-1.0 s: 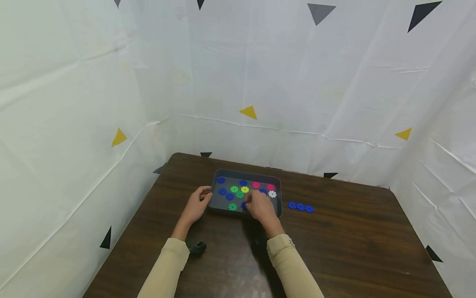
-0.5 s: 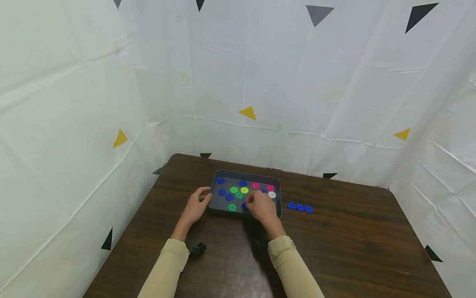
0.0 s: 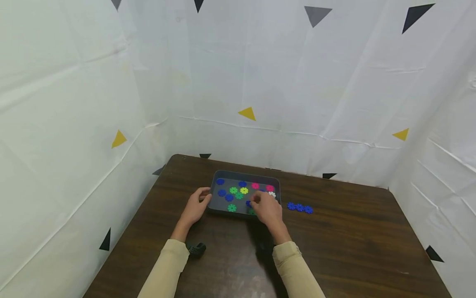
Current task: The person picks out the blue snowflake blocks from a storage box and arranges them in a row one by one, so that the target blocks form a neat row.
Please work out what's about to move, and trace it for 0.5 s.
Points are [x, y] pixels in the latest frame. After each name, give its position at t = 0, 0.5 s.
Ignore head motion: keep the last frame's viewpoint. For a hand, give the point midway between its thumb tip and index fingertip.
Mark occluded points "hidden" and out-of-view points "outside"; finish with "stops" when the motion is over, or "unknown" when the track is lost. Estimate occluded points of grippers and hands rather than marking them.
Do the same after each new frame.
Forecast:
blue snowflake block: [250, 204] [262, 199]
right hand: [252, 200] [265, 196]

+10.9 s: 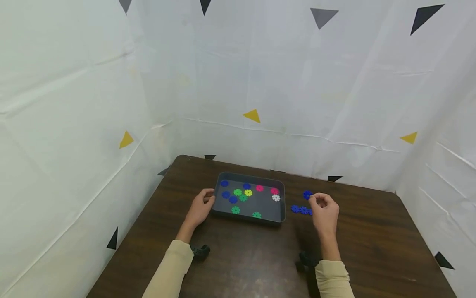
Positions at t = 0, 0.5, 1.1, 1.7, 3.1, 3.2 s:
blue snowflake block: [307, 195] [324, 204] [334, 213] [331, 215] [331, 216] hidden
right hand: [309, 195] [326, 202] [335, 213] [332, 216] [328, 212] [323, 207]

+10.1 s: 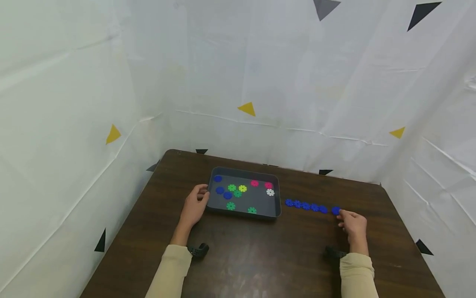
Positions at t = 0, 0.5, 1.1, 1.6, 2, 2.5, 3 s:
right hand: [337, 208] [333, 210] [332, 211] [333, 210] [335, 210] [332, 206] [318, 195]

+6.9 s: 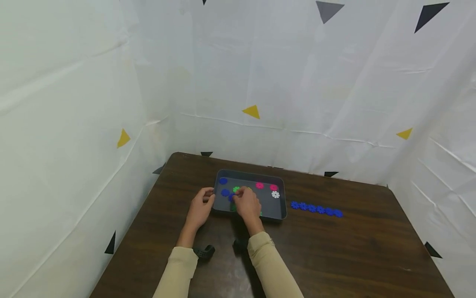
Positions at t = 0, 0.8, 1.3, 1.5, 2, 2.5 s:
blue snowflake block: [232, 198] [232, 198] [244, 197] [248, 196] [260, 197] [277, 196]
right hand: [237, 192] [237, 194] [247, 194] [251, 194] [264, 195] [281, 196]

